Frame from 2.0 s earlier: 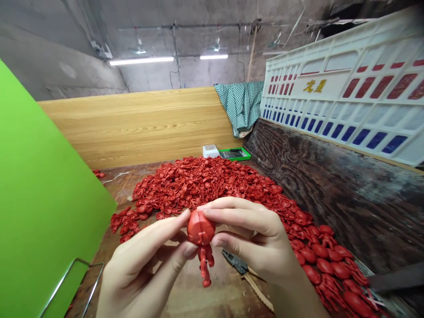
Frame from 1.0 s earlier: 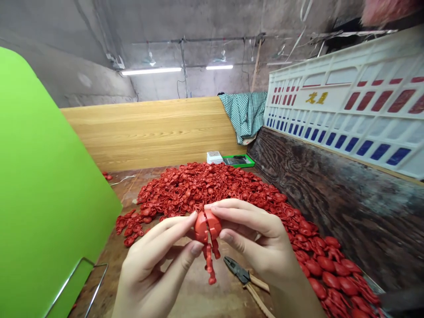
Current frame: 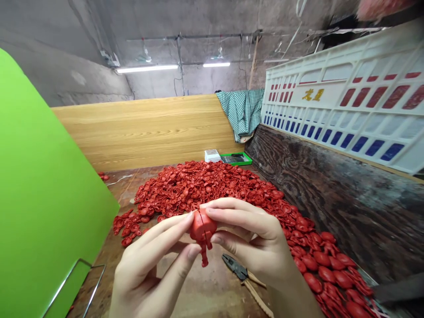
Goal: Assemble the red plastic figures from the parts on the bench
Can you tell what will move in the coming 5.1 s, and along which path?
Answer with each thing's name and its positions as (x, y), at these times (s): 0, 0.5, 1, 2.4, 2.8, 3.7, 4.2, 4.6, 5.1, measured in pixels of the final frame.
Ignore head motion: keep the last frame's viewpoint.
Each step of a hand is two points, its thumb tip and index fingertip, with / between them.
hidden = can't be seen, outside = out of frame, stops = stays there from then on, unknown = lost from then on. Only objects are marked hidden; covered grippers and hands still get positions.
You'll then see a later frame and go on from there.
red plastic figure: (203, 231) (203, 230) (203, 233) (191, 231) (193, 231) (196, 224) (195, 222) (194, 220) (202, 226)
left hand: (194, 244)/(196, 221) (194, 245)/(197, 219) (193, 251)/(201, 225) (190, 244)/(184, 218) (191, 242)/(186, 217) (199, 237)/(189, 211) (198, 233)/(188, 209) (197, 236)/(186, 207) (197, 236)/(196, 209)
right hand: (210, 240)/(208, 215) (207, 249)/(206, 218) (207, 249)/(207, 222) (226, 215)/(229, 215) (230, 213)/(236, 219) (216, 223)/(220, 222) (222, 222)/(218, 224) (202, 232)/(199, 214) (209, 228)/(208, 208)

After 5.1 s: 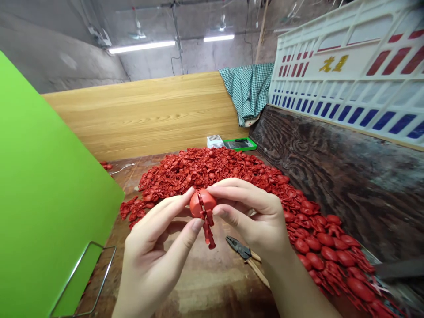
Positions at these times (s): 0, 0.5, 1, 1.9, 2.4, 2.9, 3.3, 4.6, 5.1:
red plastic figure: (204, 211) (203, 209) (199, 205) (206, 215) (207, 215) (204, 210) (213, 216) (219, 242) (230, 219)
left hand: (199, 221)/(197, 194) (196, 223)/(200, 194) (191, 224)/(196, 199) (201, 227)/(197, 208) (202, 227)/(194, 209) (200, 223)/(194, 205) (199, 236)/(178, 196) (251, 295)/(214, 195) (219, 230)/(227, 220)
right hand: (211, 213)/(210, 193) (211, 218)/(212, 196) (201, 227)/(205, 196) (200, 240)/(199, 198) (205, 236)/(200, 200) (202, 227)/(193, 194) (212, 235)/(194, 206) unknown

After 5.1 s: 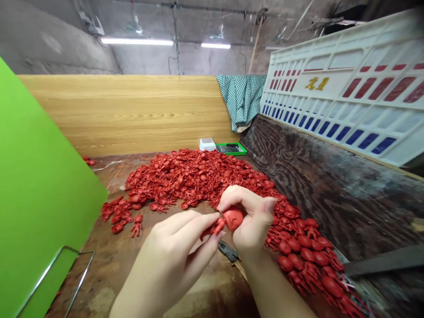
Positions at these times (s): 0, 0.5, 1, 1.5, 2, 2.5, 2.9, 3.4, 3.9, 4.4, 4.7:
red plastic figure: (226, 222) (229, 222) (203, 251) outside outside outside outside outside outside outside outside
left hand: (213, 233)/(222, 222) (218, 232)/(222, 220) (186, 252)/(208, 225) outside outside outside outside unknown
right hand: (268, 199)/(220, 216) (255, 191)/(225, 219) (211, 233)/(200, 247) outside outside outside unknown

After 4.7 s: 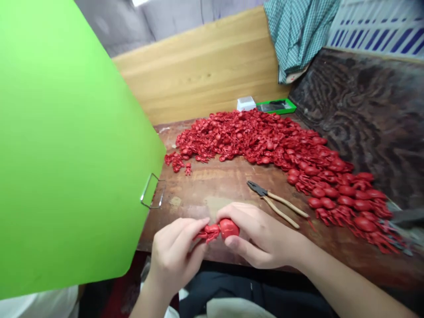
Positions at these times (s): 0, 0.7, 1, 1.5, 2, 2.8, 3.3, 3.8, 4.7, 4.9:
red plastic figure: (221, 231) (213, 204) (213, 203) (207, 189) (206, 192) (275, 195) (261, 156) (255, 137) (236, 141) (237, 143)
left hand: (200, 235)/(207, 222) (193, 212)/(211, 196) (194, 208)/(211, 193) (207, 196)/(198, 183) (200, 196)/(206, 185) (313, 191)/(301, 158) unknown
right hand: (223, 245)/(217, 230) (218, 207)/(214, 203) (217, 201)/(220, 206) (215, 195)/(204, 174) (200, 205)/(199, 194) (284, 206)/(246, 213) (263, 170)/(257, 175) (271, 135)/(254, 113) (248, 139)/(245, 131) (245, 147)/(245, 138)

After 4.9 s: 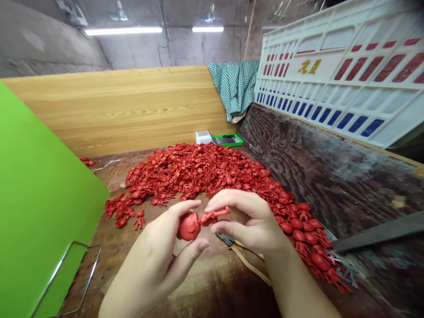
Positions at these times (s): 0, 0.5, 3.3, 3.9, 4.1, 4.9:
red plastic figure: (197, 223) (202, 225) (196, 272) (233, 194) hidden hidden
left hand: (200, 234)/(201, 206) (203, 233)/(204, 223) (219, 280)/(214, 228) (189, 201)/(182, 195) (186, 200)/(183, 195) (182, 199)/(183, 195)
right hand: (207, 235)/(206, 218) (211, 239)/(207, 221) outside/(174, 289) (230, 195)/(233, 200) (224, 209)/(229, 209) (202, 196)/(203, 198)

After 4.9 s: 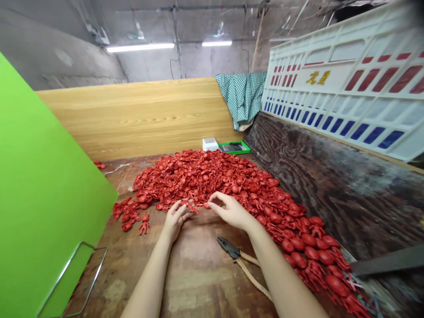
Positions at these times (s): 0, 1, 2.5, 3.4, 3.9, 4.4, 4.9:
red plastic figure half: (189, 207) (201, 211) (200, 206) (213, 221) (211, 233) (216, 269) outside
red plastic figure half: (207, 206) (205, 211) (203, 207) (215, 215) (213, 230) (219, 265) outside
left hand: (188, 205)/(189, 202) (202, 210)/(206, 205) (202, 206)/(204, 201) (212, 234)/(208, 218) (208, 236)/(210, 237) unknown
right hand: (208, 204)/(208, 206) (205, 204)/(205, 201) (204, 205)/(202, 199) (217, 228)/(224, 205) (205, 246)/(195, 226) unknown

